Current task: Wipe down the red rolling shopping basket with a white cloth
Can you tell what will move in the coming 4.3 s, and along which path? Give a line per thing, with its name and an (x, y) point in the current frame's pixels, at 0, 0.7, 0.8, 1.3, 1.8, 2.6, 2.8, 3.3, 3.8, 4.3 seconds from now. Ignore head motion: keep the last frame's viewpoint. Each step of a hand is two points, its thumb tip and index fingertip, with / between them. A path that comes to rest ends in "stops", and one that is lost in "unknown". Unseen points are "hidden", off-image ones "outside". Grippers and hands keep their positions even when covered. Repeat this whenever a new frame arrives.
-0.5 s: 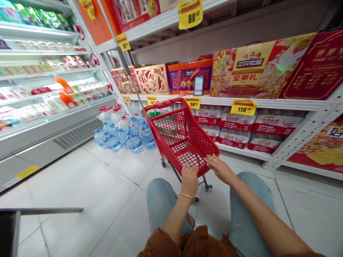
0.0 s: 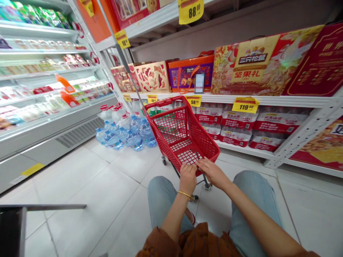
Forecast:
red rolling shopping basket: (181, 140) (181, 141) (180, 141) (180, 140) (187, 138) (192, 138) (191, 139) (194, 141) (193, 143) (192, 143)
white cloth: hidden hidden hidden hidden hidden hidden hidden (214, 172) (212, 163) (206, 169)
left hand: (195, 169)/(199, 166) (192, 170)/(196, 167) (191, 170)/(195, 168) (192, 168)/(195, 165) (204, 170)/(210, 164) (203, 168)/(215, 165) (203, 168)/(215, 164) (209, 169)/(217, 166) (206, 166)/(215, 167) (206, 167)/(212, 169)
right hand: (203, 170)/(194, 164) (214, 159)/(207, 155) (213, 160)/(206, 156) (213, 158)/(206, 154) (222, 153)/(218, 146) (214, 165)/(221, 156) (210, 169)/(217, 159) (211, 174)/(219, 166) (209, 166)/(216, 157) (201, 175)/(210, 164)

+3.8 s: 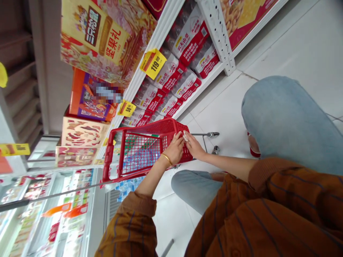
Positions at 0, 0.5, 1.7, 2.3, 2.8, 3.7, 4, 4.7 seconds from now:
white cloth: (186, 138) (186, 148) (188, 143) (190, 154) (189, 135) (189, 161) (193, 155) (184, 133)
left hand: (182, 149)/(188, 141) (183, 150)/(188, 144) (186, 156)/(188, 154) (187, 158)/(189, 156) (192, 157)/(191, 156) (189, 160)/(190, 154) (189, 161)/(190, 156) (181, 144)/(186, 140)
right hand: (187, 143)/(183, 131) (189, 155)/(184, 142) (189, 147)/(186, 136) (194, 164)/(186, 155) (190, 133)/(188, 131) (190, 161)/(187, 152) (194, 155)/(189, 149) (184, 131)/(181, 129)

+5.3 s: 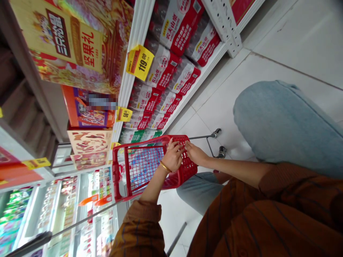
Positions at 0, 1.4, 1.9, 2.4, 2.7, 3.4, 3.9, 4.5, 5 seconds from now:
red rolling shopping basket: (157, 164) (158, 169) (157, 168) (156, 171) (155, 171) (152, 170) stops
white cloth: hidden hidden hidden hidden (186, 151) (172, 137) (175, 143) (180, 151) (183, 154)
left hand: (180, 157)/(187, 151) (182, 162)/(189, 153) (181, 161)/(184, 144) (180, 161)/(181, 143) (182, 153)/(172, 137) (182, 145)/(173, 140) (185, 155)/(177, 148) (196, 170)/(185, 162) (198, 177)/(188, 168)
right hand: (188, 151)/(182, 143) (188, 153)/(180, 146) (179, 137)/(174, 133) (184, 148)/(173, 142) (189, 151)/(179, 146) (167, 134)/(164, 133) (169, 146)/(164, 145) (177, 153)/(170, 150) (180, 157)/(174, 152)

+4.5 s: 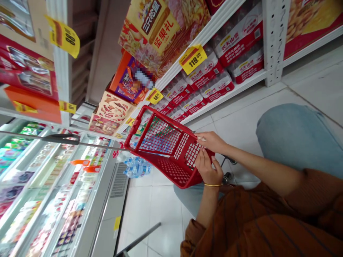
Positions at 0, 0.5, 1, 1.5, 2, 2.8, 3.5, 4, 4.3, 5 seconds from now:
red rolling shopping basket: (170, 148) (172, 146) (174, 139) (180, 130) (186, 122) (188, 126) (187, 125) (187, 124) (190, 124) (191, 124)
white cloth: (201, 139) (204, 142) (207, 150) (212, 146) (214, 148) (216, 142) (217, 146) (218, 146) (215, 145) (216, 148)
left hand: (212, 159)/(205, 148) (212, 165)/(207, 154) (206, 169)/(205, 159) (207, 154)/(205, 140) (209, 153)/(210, 141) (213, 150)/(214, 136) (211, 148)/(216, 141) (211, 149)/(216, 143) stops
right hand: (198, 140)/(192, 136) (201, 144)/(195, 138) (202, 148)/(198, 142) (209, 139)/(207, 135) (211, 145)/(206, 138) (217, 142)/(211, 133) (217, 151)/(214, 140) (221, 150)/(215, 139) (217, 151)/(214, 138) (216, 150)/(212, 144)

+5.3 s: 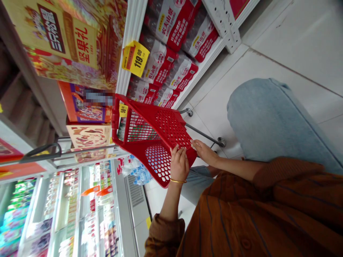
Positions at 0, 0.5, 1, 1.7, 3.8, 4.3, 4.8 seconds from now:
white cloth: (193, 145) (183, 146) (181, 146) (186, 148) (195, 145) (178, 149) hidden
left hand: (185, 157)/(187, 148) (185, 161)/(179, 149) (184, 161)/(180, 149) (184, 162)/(186, 152) (187, 163)/(190, 159) (178, 153)/(179, 145) (178, 153)/(181, 148)
right hand: (193, 148)/(189, 143) (187, 147)/(179, 140) (182, 156)/(174, 149) (189, 154)/(181, 148) (196, 148)/(189, 142) (182, 152)/(173, 142) (181, 156)/(173, 150)

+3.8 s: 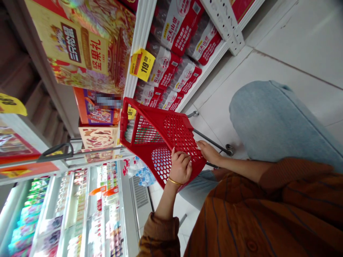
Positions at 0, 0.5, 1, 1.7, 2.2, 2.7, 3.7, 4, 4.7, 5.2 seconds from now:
white cloth: (199, 146) (183, 150) hidden hidden hidden (190, 150) (200, 150) (199, 150) hidden hidden
left hand: (191, 163)/(195, 160) (182, 153)/(183, 146) (182, 154)/(186, 148) (183, 157)/(190, 156) (185, 157)/(191, 156) (186, 160)/(193, 159) (187, 167)/(193, 166) (189, 170)/(195, 168) (185, 157)/(189, 144) (185, 161)/(192, 149)
right hand: (201, 149)/(193, 143) (187, 153)/(177, 143) (186, 157)/(178, 151) (195, 152)/(189, 145) (189, 153)/(182, 146) (193, 156)/(185, 149) (200, 149)/(195, 148) (201, 153)/(195, 147) (184, 157)/(176, 151) (192, 160)/(183, 154)

